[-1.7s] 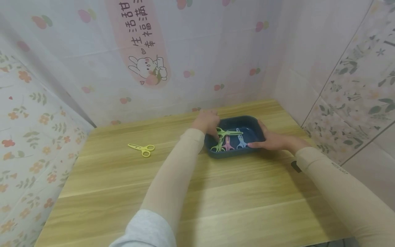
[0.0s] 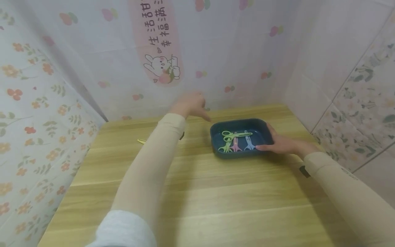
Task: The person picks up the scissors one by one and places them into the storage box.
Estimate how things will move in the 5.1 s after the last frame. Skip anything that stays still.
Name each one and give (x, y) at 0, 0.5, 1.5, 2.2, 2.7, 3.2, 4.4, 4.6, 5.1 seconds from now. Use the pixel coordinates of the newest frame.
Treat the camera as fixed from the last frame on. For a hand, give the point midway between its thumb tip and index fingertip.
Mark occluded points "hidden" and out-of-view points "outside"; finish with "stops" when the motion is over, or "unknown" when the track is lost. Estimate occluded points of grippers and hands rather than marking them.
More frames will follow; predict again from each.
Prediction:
yellow scissors: (144, 142) (144, 142) (156, 147) (156, 138) (161, 140) (161, 141) (172, 122) (180, 119) (195, 111)
left hand: (207, 117) (183, 115) (160, 142) (158, 149) (156, 152) (157, 153) (168, 124) (175, 121) (191, 112)

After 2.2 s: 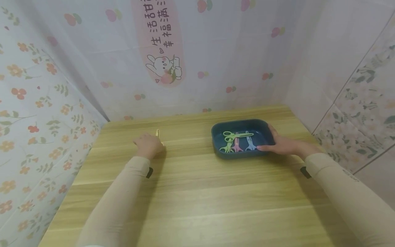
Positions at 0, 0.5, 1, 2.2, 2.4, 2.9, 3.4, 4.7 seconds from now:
yellow scissors: (158, 138) (163, 140) (163, 141) (174, 122) (181, 119) (196, 111) (213, 108) (240, 130)
left hand: (159, 148) (157, 152) (159, 153) (169, 124) (177, 121) (192, 112) (209, 109) (237, 133)

